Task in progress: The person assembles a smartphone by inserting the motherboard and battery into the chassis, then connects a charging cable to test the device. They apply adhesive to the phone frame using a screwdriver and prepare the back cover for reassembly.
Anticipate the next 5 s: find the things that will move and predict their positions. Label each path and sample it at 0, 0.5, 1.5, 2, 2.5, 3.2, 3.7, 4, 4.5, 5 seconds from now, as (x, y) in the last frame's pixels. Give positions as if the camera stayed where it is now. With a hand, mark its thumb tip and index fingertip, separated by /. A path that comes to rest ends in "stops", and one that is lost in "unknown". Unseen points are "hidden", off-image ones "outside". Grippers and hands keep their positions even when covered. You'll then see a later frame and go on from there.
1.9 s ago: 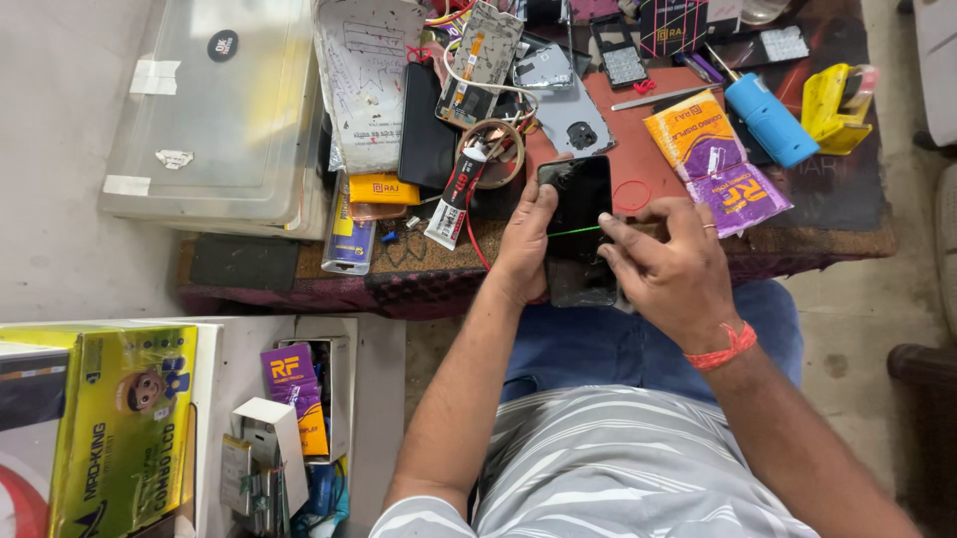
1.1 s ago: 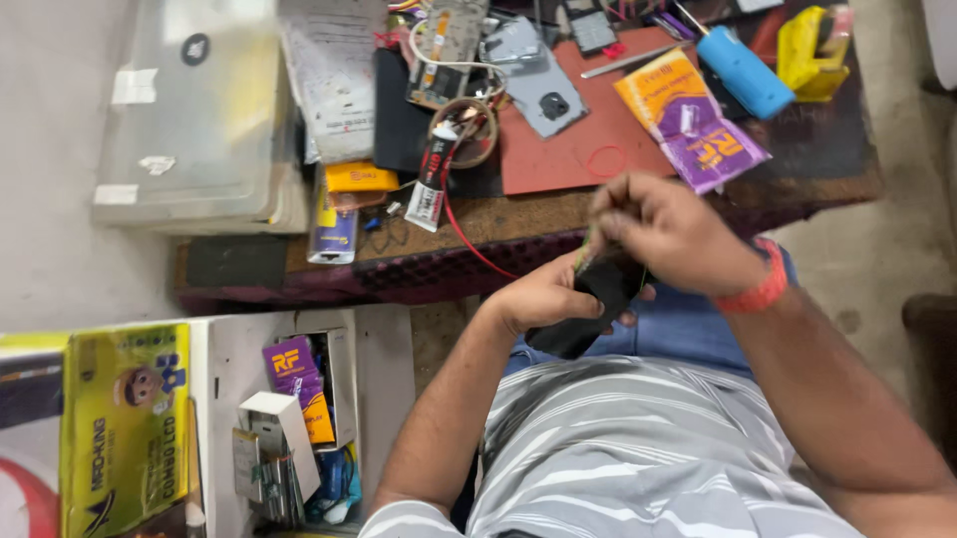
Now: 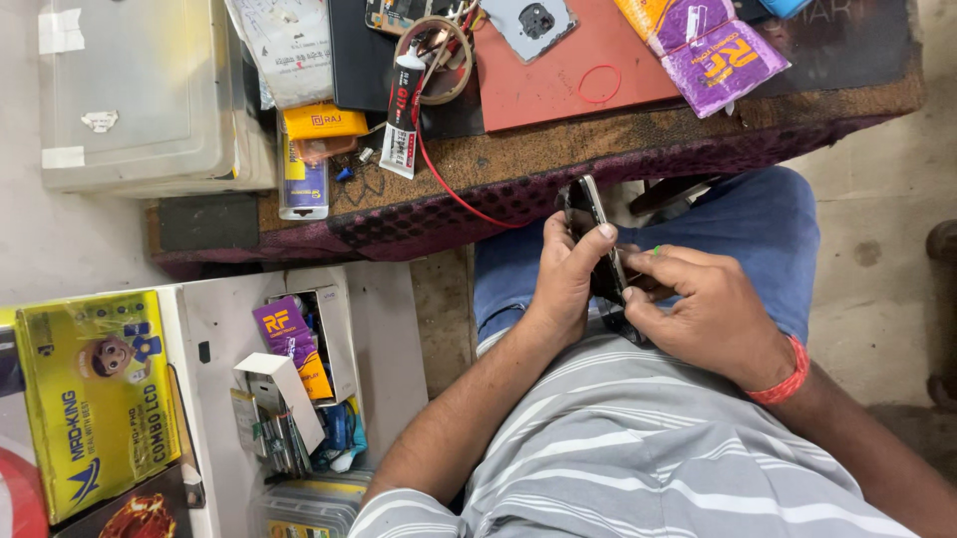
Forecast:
phone chassis with cracked screen and battery: (592, 247) (597, 264) (617, 248) (544, 260) (570, 240) (611, 245) (607, 248) (607, 248) (573, 245) (529, 240)
beige phone back cover with black interior: (607, 239) (641, 245) (693, 218) (626, 116) (589, 82) stops
phone motherboard: hidden (578, 212) (592, 197) (523, 217) hidden hidden hidden hidden (590, 173) hidden
green rubber band: (655, 250) (693, 238) (770, 216) (695, 135) hidden hidden hidden hidden (635, 261) hidden
left hand: (606, 229)/(590, 213) (572, 233)/(626, 218) (538, 217)/(606, 202) (490, 228)/(553, 195) (561, 236)/(567, 212) (579, 259)/(578, 208) (575, 249)/(570, 201) (552, 232)/(572, 202) (519, 252)/(564, 190) (451, 202)/(555, 190)
right hand: (634, 292)/(624, 255) (680, 269)/(664, 214) (710, 224)/(713, 182) (648, 119)/(667, 73) (581, 295)/(585, 250) (651, 256)/(641, 233) (648, 255)/(627, 239) (648, 253)/(629, 239) (585, 295)/(591, 256) (586, 215)/(575, 188)

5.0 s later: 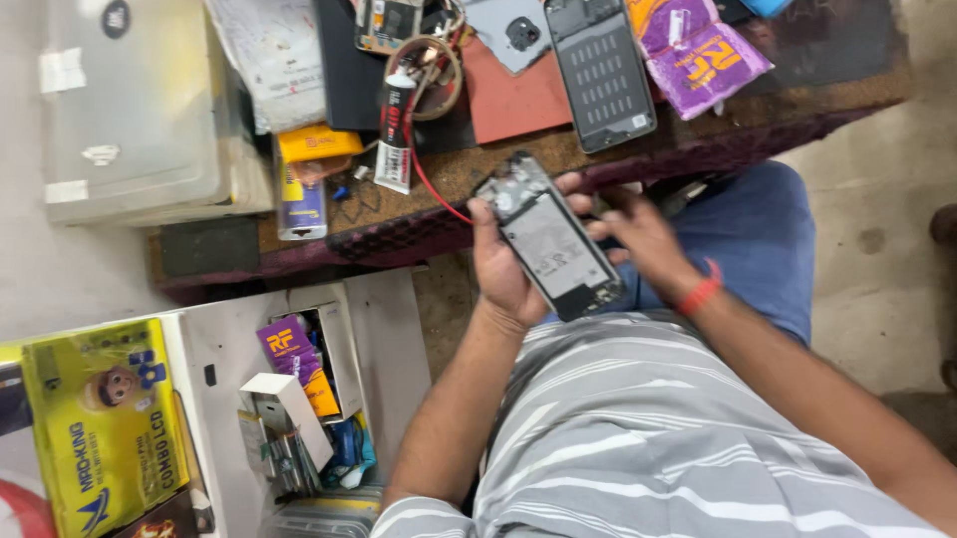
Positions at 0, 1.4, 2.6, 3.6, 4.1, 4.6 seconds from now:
phone chassis with cracked screen and battery: (546, 236) (515, 267) (438, 172) hidden hidden hidden
phone motherboard: hidden hidden hidden hidden (666, 188) (659, 254)
left hand: (463, 201)/(570, 183) (453, 227)/(529, 209) (426, 132)/(428, 127) unknown
right hand: (600, 208)/(587, 182) (709, 350)/(705, 338) outside (658, 223)/(655, 232) (655, 205)/(651, 211) (656, 237)/(653, 242)

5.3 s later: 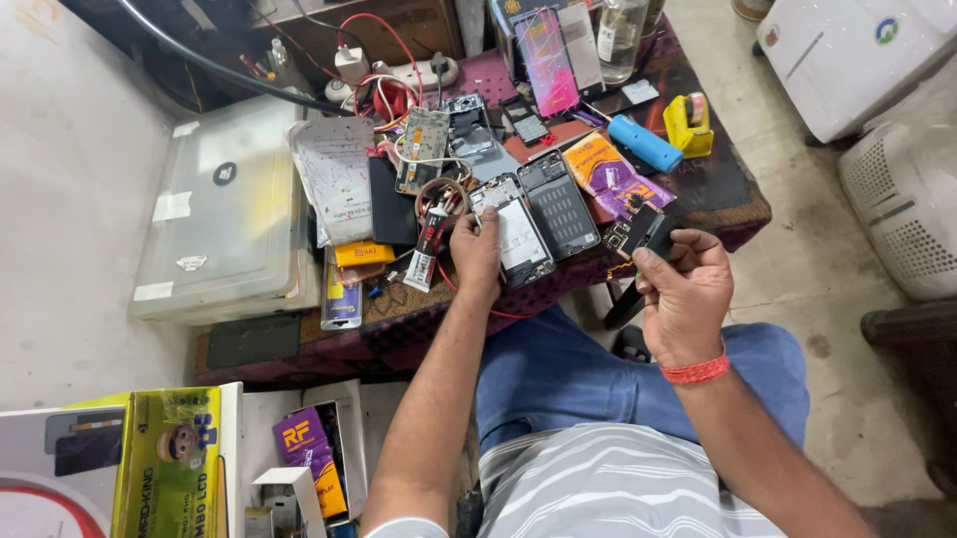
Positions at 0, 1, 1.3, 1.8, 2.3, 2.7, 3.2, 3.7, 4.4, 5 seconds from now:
phone chassis with cracked screen and battery: (511, 230) (527, 243) (523, 240) (523, 241) (524, 238) (524, 236) (529, 234) (527, 236) stops
phone motherboard: (640, 233) (569, 207) (582, 207) (570, 203) (545, 215) (536, 232) (539, 236) (533, 236) (533, 238) (595, 210)
green rubber band: hidden hidden hidden (600, 196) (577, 205) (567, 204) (556, 208) (555, 211) (555, 213) (567, 226)
left hand: (491, 204)/(494, 208) (510, 238)/(498, 223) stops
right hand: (644, 250)/(678, 232) (582, 204)/(579, 189) (597, 206)/(593, 190) (585, 210)/(587, 196) (562, 234)/(553, 230) (555, 245)/(547, 232) (539, 257)/(524, 238) (535, 259)/(524, 238) (527, 259)/(536, 236) (626, 187)/(594, 185)

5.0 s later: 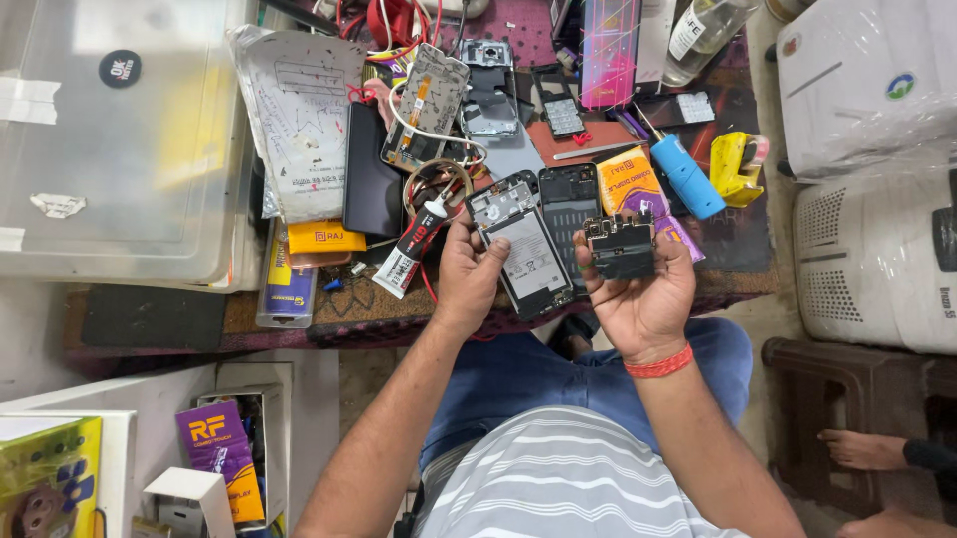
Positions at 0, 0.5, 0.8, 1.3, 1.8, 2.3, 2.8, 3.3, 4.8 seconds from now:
phone motherboard: (619, 247) (617, 247) (610, 247) (601, 241) (540, 220) (535, 195) (628, 184) (665, 222) (519, 214)
green rubber band: (581, 255) (586, 267) (581, 268) hidden hidden hidden (587, 202) (610, 230) hidden
left hand: (506, 238)/(490, 205) (507, 239)/(493, 207) (508, 238)/(496, 208) (509, 238)/(498, 210) (519, 242)/(505, 208) stops
right hand: (665, 234)/(626, 216) (658, 231)/(619, 220) (648, 231)/(610, 218) (617, 229)/(607, 216) (563, 217)/(555, 203) (562, 176)/(561, 169) (635, 169)/(615, 180) (665, 193)/(644, 210) (542, 197)/(539, 176)

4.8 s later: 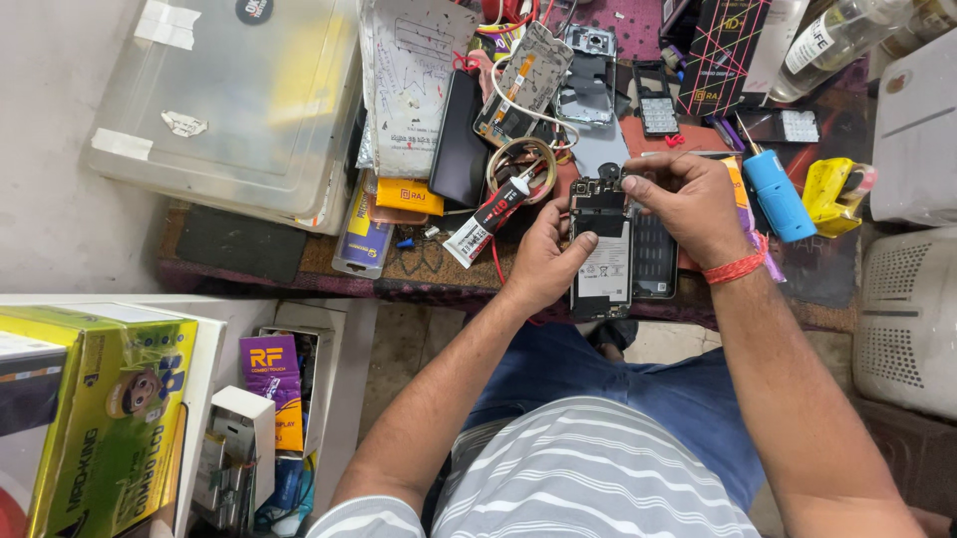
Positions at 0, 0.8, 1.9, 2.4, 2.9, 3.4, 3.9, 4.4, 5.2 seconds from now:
phone chassis with cracked screen and battery: (600, 250) (599, 256) (600, 275) (579, 257) (571, 245) (594, 308) (591, 284) (601, 281) (574, 266)
phone motherboard: (598, 206) (601, 215) (592, 234) (585, 216) (565, 198) (592, 260) (577, 235) (588, 232) (560, 229)
left hand: (593, 235)/(588, 205) (594, 241)/(588, 207) (569, 210)/(583, 217) (581, 246)/(583, 233) (527, 210)/(584, 200) (551, 281)/(613, 269) (527, 262)/(580, 233) (559, 275)/(575, 233) (579, 288)/(560, 231)
right hand: (626, 192)/(627, 171) (629, 198)/(624, 182) (602, 216)/(599, 201) (611, 196)/(606, 190) (646, 280)/(682, 255) (640, 249)/(635, 234) (584, 377)/(607, 281) (589, 374)/(613, 275) (582, 316)/(581, 263)

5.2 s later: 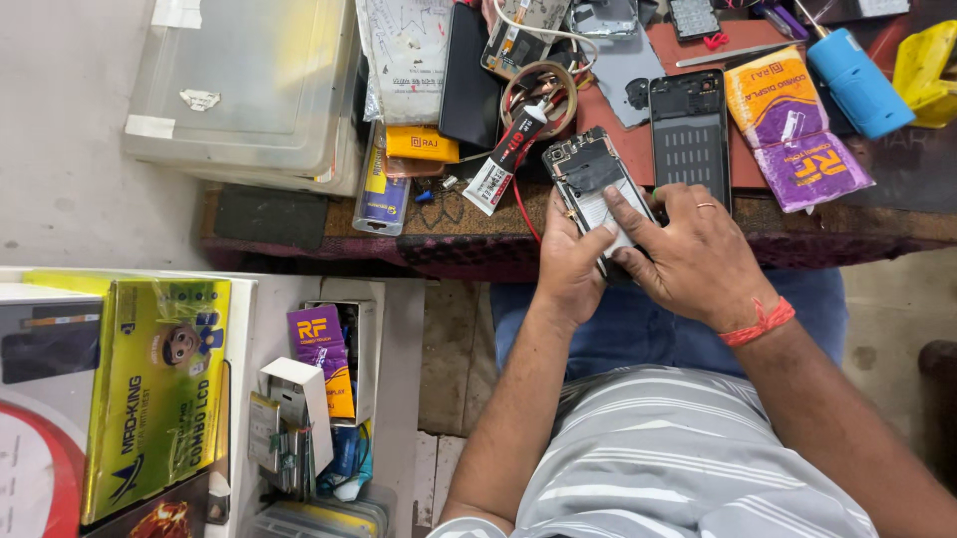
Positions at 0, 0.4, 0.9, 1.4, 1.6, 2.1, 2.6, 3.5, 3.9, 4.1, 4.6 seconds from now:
phone chassis with cracked screen and battery: (601, 202) (608, 203) (617, 191) (596, 187) (609, 178) (584, 188) (588, 190) (603, 205) (622, 201) (626, 200) (616, 207)
beige phone back cover with black interior: (689, 139) (690, 148) (668, 130) (610, 177) (616, 179) (598, 197) (608, 197) (607, 196) (611, 207) stops
phone motherboard: (582, 161) (591, 157) (602, 147) hidden hidden hidden hidden hidden hidden hidden hidden
left hand: (610, 226)/(583, 167) (604, 219)/(569, 159) (621, 205)/(587, 146) (579, 182)/(591, 136) (575, 186)/(591, 145) (584, 196)/(603, 164) (588, 186)/(596, 163) (587, 182)/(637, 161) (613, 182)/(622, 157) (623, 195)/(629, 165) (606, 206)/(595, 181)
right hand: (615, 256)/(608, 195) (695, 201)/(738, 162) (685, 169)/(702, 142) (627, 219)/(632, 158) (634, 217)/(636, 155) (628, 231)/(623, 178) (634, 242)/(636, 188) (621, 249)/(617, 193) (645, 264)/(634, 214) (725, 198)/(719, 165) (646, 270)/(648, 203)

